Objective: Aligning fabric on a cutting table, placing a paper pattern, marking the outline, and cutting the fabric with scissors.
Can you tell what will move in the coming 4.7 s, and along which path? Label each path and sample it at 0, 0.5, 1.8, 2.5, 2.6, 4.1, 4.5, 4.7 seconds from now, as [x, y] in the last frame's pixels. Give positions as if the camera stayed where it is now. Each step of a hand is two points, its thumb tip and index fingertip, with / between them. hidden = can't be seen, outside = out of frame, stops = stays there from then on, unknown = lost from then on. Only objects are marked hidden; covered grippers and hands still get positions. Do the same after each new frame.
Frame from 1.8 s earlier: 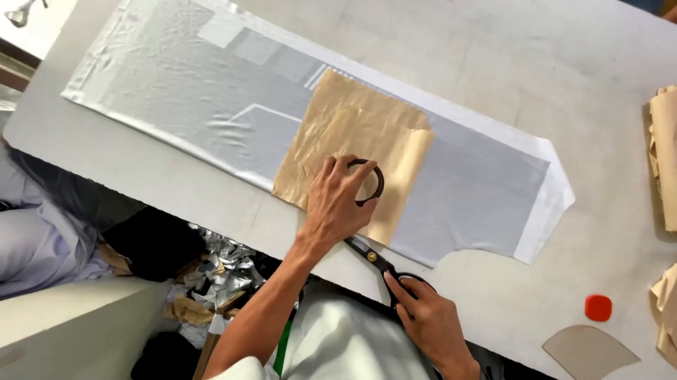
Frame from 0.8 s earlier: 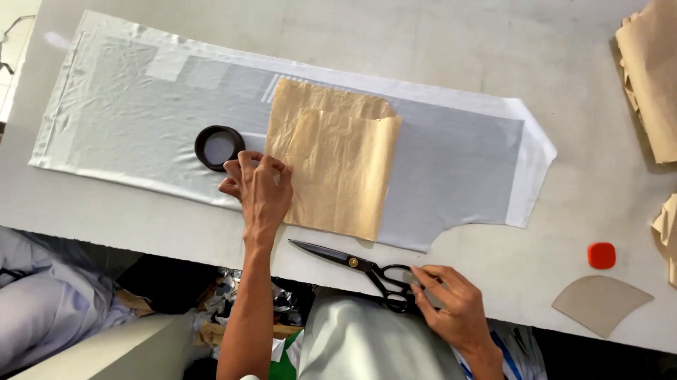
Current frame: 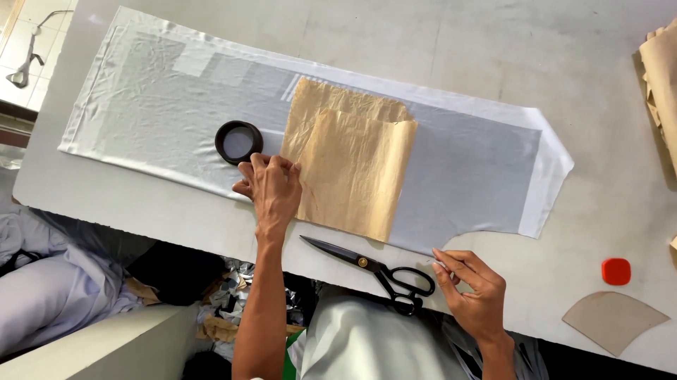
dark metal ring weight: [239, 142] [239, 142] [362, 166] stops
brown paper pattern marked 42 M: [348, 158] [348, 158] [367, 168] [384, 174] [391, 177] stops
left hand: [299, 166]/[294, 175] [412, 191]/[413, 188] [377, 187]/[362, 141] [421, 186]/[422, 160] [453, 201]/[456, 179] [515, 205]/[519, 190] [519, 217]/[519, 190] [523, 218]/[520, 188]
right hand: [436, 267]/[434, 252] [457, 213]/[445, 193] [454, 201]/[471, 179] [488, 200]/[504, 179] [505, 200]/[519, 180] [519, 223]/[524, 227] [513, 232]/[530, 233] [515, 238]/[521, 244]

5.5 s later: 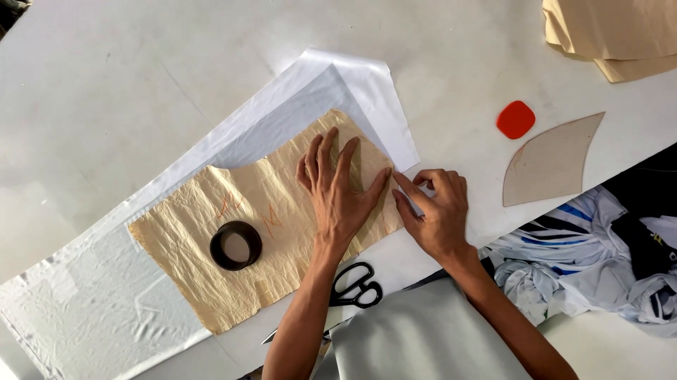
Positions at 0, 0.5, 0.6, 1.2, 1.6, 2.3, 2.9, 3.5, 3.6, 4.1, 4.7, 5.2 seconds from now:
black tailor's scissors: [333, 300] [333, 300] [333, 300] [333, 300] [333, 300] [333, 300] [343, 296] [362, 290] [389, 294] [473, 252] [460, 233] [461, 230]
right hand: [397, 190]/[395, 176] [397, 191]/[390, 177] [396, 191]/[391, 176] [394, 194]/[392, 177] [394, 195]/[393, 178] [412, 193]/[412, 178] [367, 292]/[360, 284] [404, 316]/[361, 303] [449, 340]/[398, 311] [496, 307]/[483, 263] [471, 294]/[462, 241] [471, 287]/[465, 238]

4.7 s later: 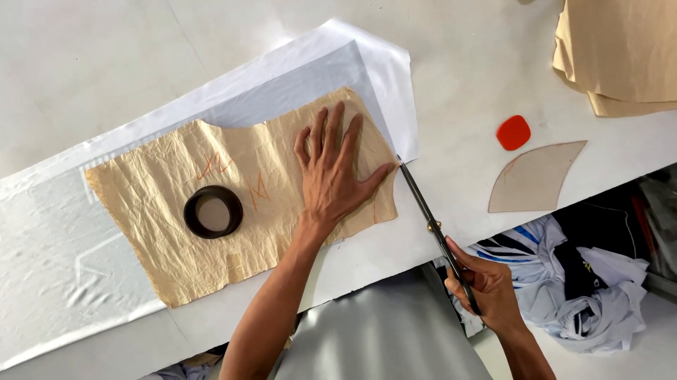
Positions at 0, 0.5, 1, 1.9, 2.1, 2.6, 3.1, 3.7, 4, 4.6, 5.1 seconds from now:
black tailor's scissors: [438, 233] [439, 230] [441, 224] [435, 212] [431, 207] [427, 198] [420, 188] [414, 176] [411, 173] [406, 160] [402, 154]
right hand: [448, 289]/[447, 238] [450, 282]/[450, 236] [456, 274]/[454, 231] [447, 263]/[445, 218] [450, 262]/[444, 215] [441, 252]/[439, 206] [435, 241]/[433, 195] [426, 229]/[426, 183] [424, 222]/[424, 179] [418, 209]/[418, 166] [417, 204]/[415, 161]

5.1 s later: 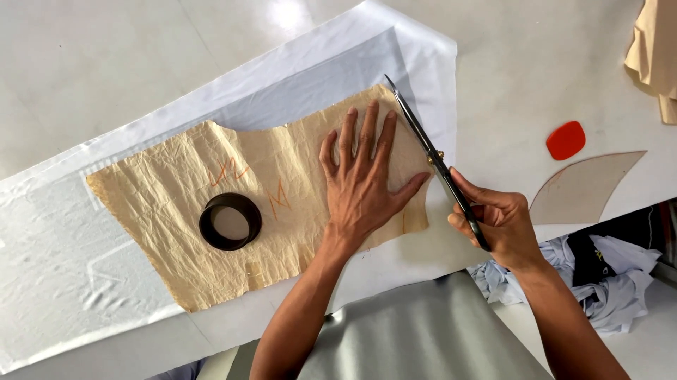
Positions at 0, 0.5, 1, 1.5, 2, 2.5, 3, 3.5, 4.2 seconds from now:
black tailor's scissors: [438, 164] [438, 161] [473, 144] [509, 40] [505, 31] [500, 32] [483, 39] [464, 46] [443, 56]
right hand: [453, 221]/[452, 172] [454, 217]/[452, 169] [524, 184]/[497, 145] [594, 43]/[529, 28] [590, 30]/[525, 13] [585, 31]/[515, 14] [569, 40]/[500, 20] [549, 48]/[483, 28] [522, 59]/[460, 40]

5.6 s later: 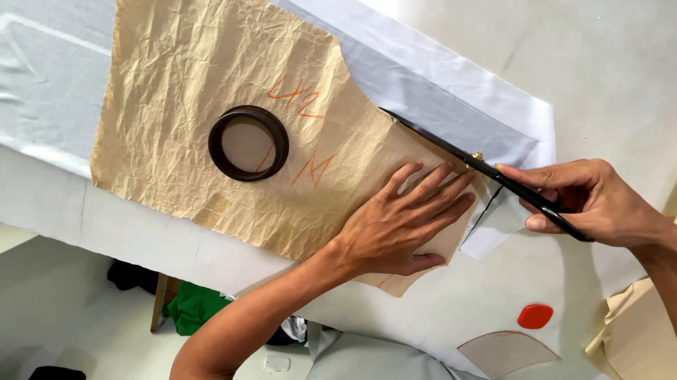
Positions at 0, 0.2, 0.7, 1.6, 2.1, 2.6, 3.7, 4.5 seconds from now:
black tailor's scissors: [482, 167] [476, 164] [467, 165] [457, 173] [447, 176] [435, 179] [399, 179] [379, 160]
left hand: [440, 261]/[471, 197] [439, 260]/[471, 197] [439, 260]/[469, 197] [334, 110]/[325, 73] [333, 117]/[325, 78] [333, 115]/[329, 75] [323, 117]/[327, 76] [324, 118]/[331, 73]
right hand: [526, 226]/[501, 169] [516, 224]/[494, 168] [504, 225]/[482, 170] [493, 240]/[475, 180] [475, 239]/[465, 184] [453, 247]/[452, 189] [394, 250]/[411, 193] [363, 228]/[388, 173]

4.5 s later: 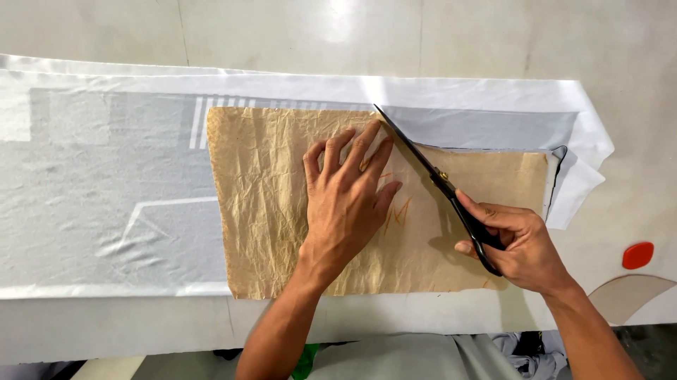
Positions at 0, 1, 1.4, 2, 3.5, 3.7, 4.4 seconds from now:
black tailor's scissors: [444, 186] [423, 164] [531, 185] [601, 302] [473, 117] [473, 108] [444, 104]
white and grey fabric offcut: [510, 118] [510, 118] [543, 129] [445, 130] hidden hidden hidden
left hand: [392, 178]/[387, 143] [396, 186]/[389, 145] [441, 146]/[435, 114] [422, 223]/[423, 229] [191, 347]/[188, 336] [195, 340]/[190, 331] [199, 334]/[190, 329]
right hand: [456, 248]/[457, 194] [430, 224]/[433, 175] [511, 251]/[530, 209] [583, 339]/[605, 309] [523, 149]/[485, 115] [522, 142]/[486, 106] [494, 140]/[458, 101]

